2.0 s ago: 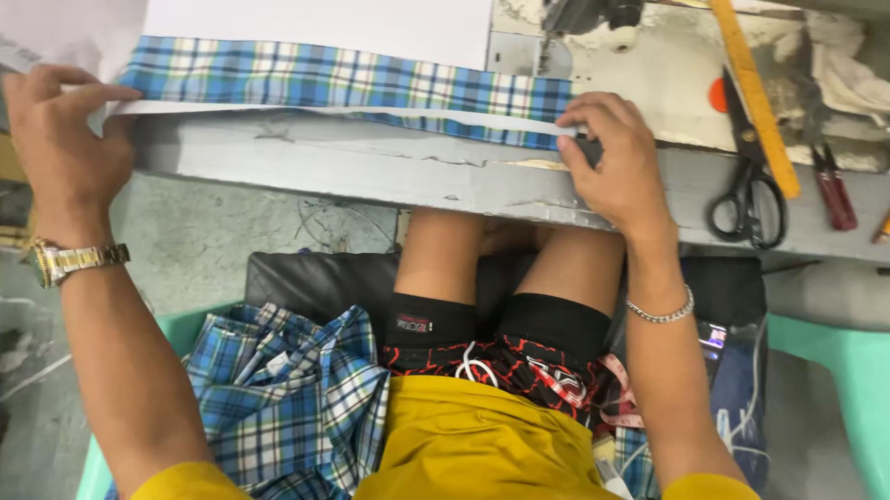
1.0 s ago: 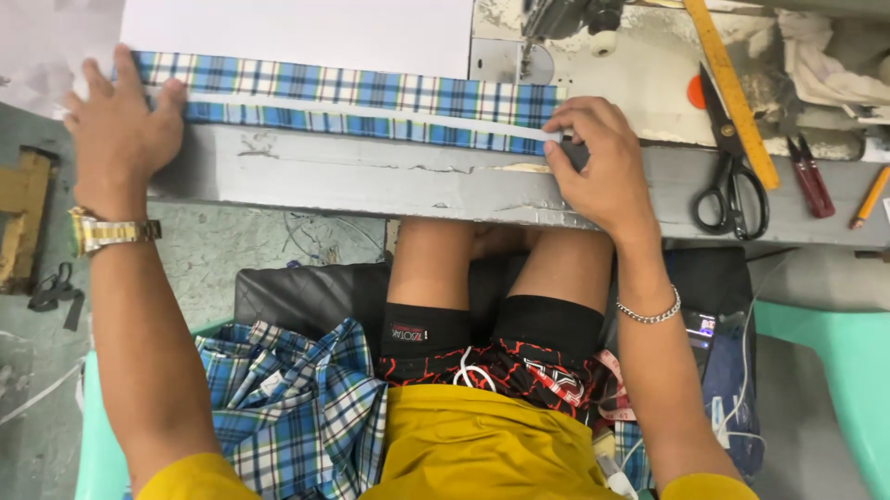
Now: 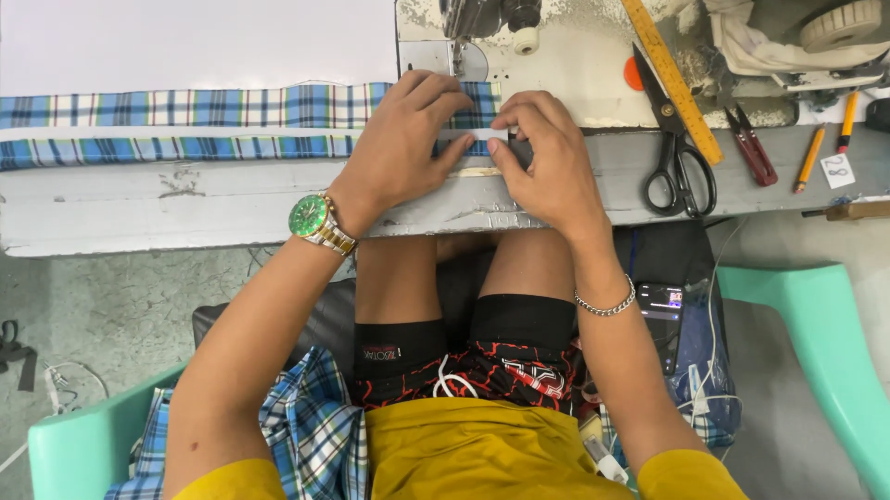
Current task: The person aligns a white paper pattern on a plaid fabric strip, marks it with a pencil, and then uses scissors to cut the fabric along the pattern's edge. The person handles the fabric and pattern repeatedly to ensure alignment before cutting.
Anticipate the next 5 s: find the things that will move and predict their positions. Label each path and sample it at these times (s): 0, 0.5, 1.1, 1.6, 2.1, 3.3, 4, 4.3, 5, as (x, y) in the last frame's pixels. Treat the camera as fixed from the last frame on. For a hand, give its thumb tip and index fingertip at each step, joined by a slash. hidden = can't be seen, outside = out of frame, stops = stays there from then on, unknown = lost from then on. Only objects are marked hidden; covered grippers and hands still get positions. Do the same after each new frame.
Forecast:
left hand: (472, 136)/(469, 105) (468, 132)/(473, 118) (470, 141)/(474, 118) (471, 141)/(462, 128) (469, 142)/(460, 127) (472, 140)/(467, 136) (462, 121)/(451, 116) (466, 128)/(450, 120) (470, 125)/(454, 121)
right hand: (497, 142)/(495, 129) (490, 146)/(488, 127) (490, 147)/(482, 103) (488, 149)/(480, 119) (490, 152)/(486, 128) (491, 147)/(499, 147) (482, 118)/(493, 125) (482, 121)/(486, 116) (488, 116)/(491, 123)

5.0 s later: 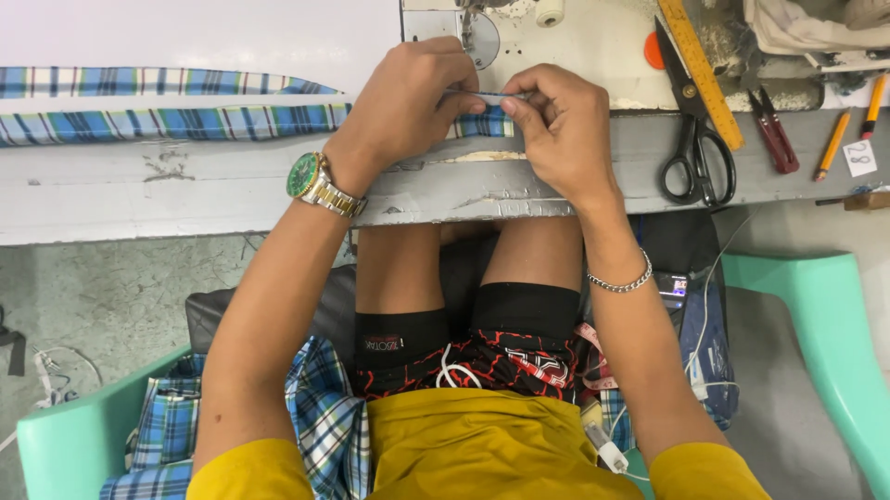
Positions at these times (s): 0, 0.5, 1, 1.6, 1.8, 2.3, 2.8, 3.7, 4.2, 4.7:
left hand: (481, 105)/(464, 101) (479, 99)/(458, 94) (483, 101)/(467, 97) (482, 91)/(474, 97) (482, 89)/(476, 97) (484, 91)/(491, 96) (498, 108)/(487, 102) (498, 103)/(460, 96) (487, 99)/(461, 64) (482, 97)/(488, 74)
right hand: (501, 95)/(505, 103) (500, 99)/(506, 104) (501, 93)/(514, 96) (503, 91)/(515, 92) (508, 88)/(515, 90) (516, 90)/(504, 81) (513, 96)/(523, 94) (522, 90)/(524, 92) (515, 86)/(513, 82) (515, 101)/(512, 76)

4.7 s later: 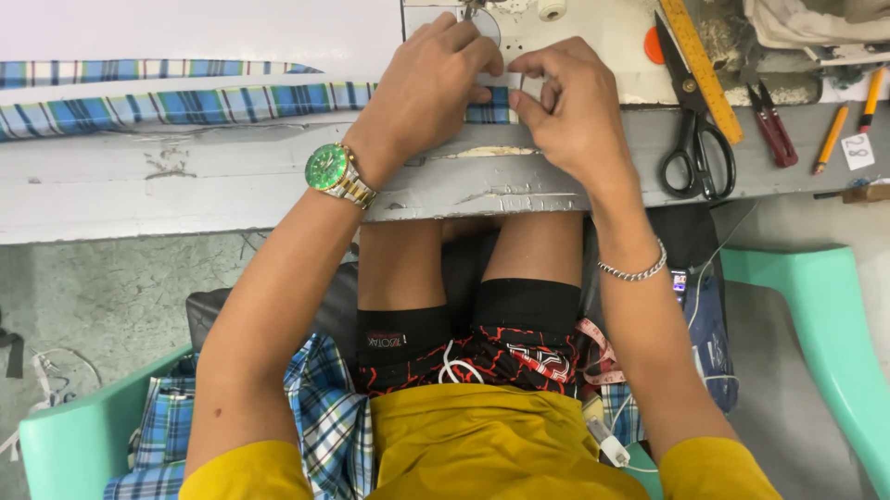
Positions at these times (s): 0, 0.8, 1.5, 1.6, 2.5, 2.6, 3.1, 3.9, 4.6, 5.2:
blue plaid fabric strip with white band: (256, 96) (258, 96) (255, 95) (257, 95) (256, 108) (253, 110) (255, 112) (256, 115) (254, 117) (253, 101)
left hand: (483, 94)/(489, 70) (493, 84)/(484, 86) (493, 95)/(488, 90) (492, 96)/(486, 87) (495, 65)/(473, 71) (491, 69)/(475, 68) (491, 78)/(478, 70) (495, 84)/(488, 80) (493, 87)/(485, 84) (478, 85)/(467, 70)
right hand: (515, 97)/(513, 71) (507, 85)/(514, 80) (511, 90)/(517, 79) (511, 90)/(519, 82) (497, 96)/(520, 105) (499, 97)/(523, 105) (504, 84)/(504, 65) (510, 74)/(511, 85) (507, 77)/(513, 75) (500, 74)/(506, 83)

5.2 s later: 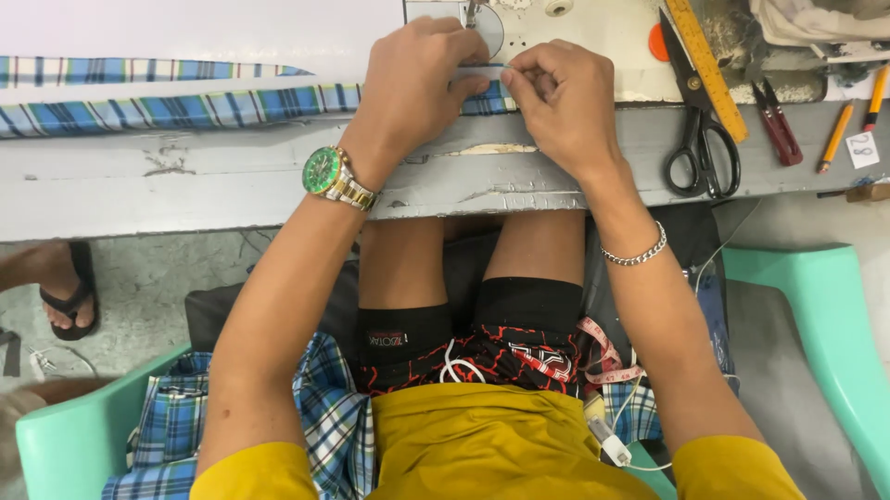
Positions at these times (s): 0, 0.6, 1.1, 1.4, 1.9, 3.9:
blue plaid fabric strip with white band: (253, 97) (253, 95) (256, 94) (262, 92) (249, 95) (202, 16)
left hand: (481, 83)/(470, 67) (491, 99)/(477, 82) (491, 94)/(479, 87) (492, 101)/(480, 92) (473, 74)/(458, 62) (13, 75)/outside
right hand: (504, 72)/(509, 81) (506, 101)/(504, 74) (511, 107)/(510, 96) (512, 76)/(508, 48) (500, 55)/(499, 48) (527, 77)/(534, 57)

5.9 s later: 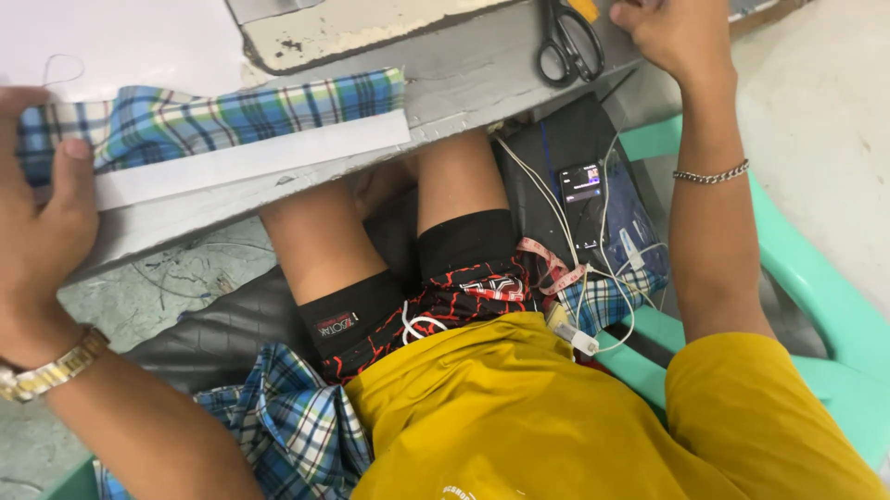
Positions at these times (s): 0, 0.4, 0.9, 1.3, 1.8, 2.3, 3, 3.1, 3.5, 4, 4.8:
blue plaid fabric strip with white band: (83, 150) (25, 165) (43, 168) (25, 165) (35, 155) (55, 155) (58, 152) (63, 149) (49, 244) (33, 251) outside
red thread snips: hidden outside (92, 87) (67, 90) (61, 88) (68, 88) (28, 18) (2, 37) outside (145, 172) (211, 180)
left hand: (71, 144)/(49, 102) (58, 144)/(11, 104) (58, 147)/(1, 102) (58, 143)/outside (73, 144)/outside (74, 143)/outside (4, 126)/outside outside (25, 233)/outside outside outside
right hand: (616, 14)/outside (650, 15)/(642, 7) (119, 71)/(132, 75) (81, 70)/(103, 77) (72, 73)/(92, 77) (75, 72)/(102, 79) (23, 49)/(46, 46) outside/(31, 72) outside (152, 167)/(111, 164) (208, 208)/(162, 166)

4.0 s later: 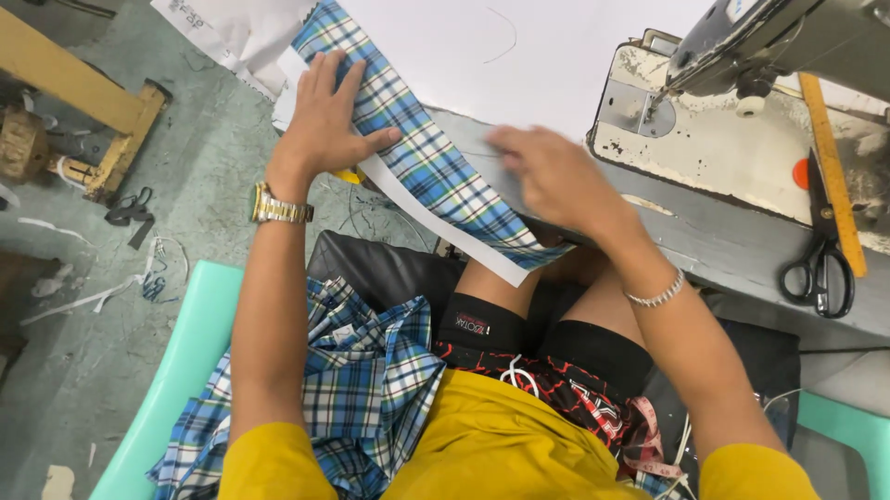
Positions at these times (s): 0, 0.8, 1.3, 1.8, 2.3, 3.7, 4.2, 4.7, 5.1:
blue plaid fabric strip with white band: (406, 153) (384, 109) (405, 88) (538, 84) (560, 80) (603, 82) (470, 140) (480, 128) (477, 127)
red thread snips: (508, 157) (522, 185) (492, 186) (691, 250) (753, 206) stops
left hand: (399, 131)/(361, 58) (378, 132)/(389, 32) (422, 109)/(426, 19) (565, 75)/(573, 8) (578, 140)/(591, 60) (577, 125)/(589, 71) (479, 238)/(456, 160) (594, 242)/(607, 213) (608, 202)/(611, 204)
right hand: (512, 157)/(493, 142) (507, 196)/(505, 160) (479, 199)/(479, 166) (667, 262)/(687, 227) (755, 235)/(802, 199) (671, 232)/(659, 241) (662, 243)/(663, 237) (642, 245)/(653, 223) (665, 221)/(662, 217)

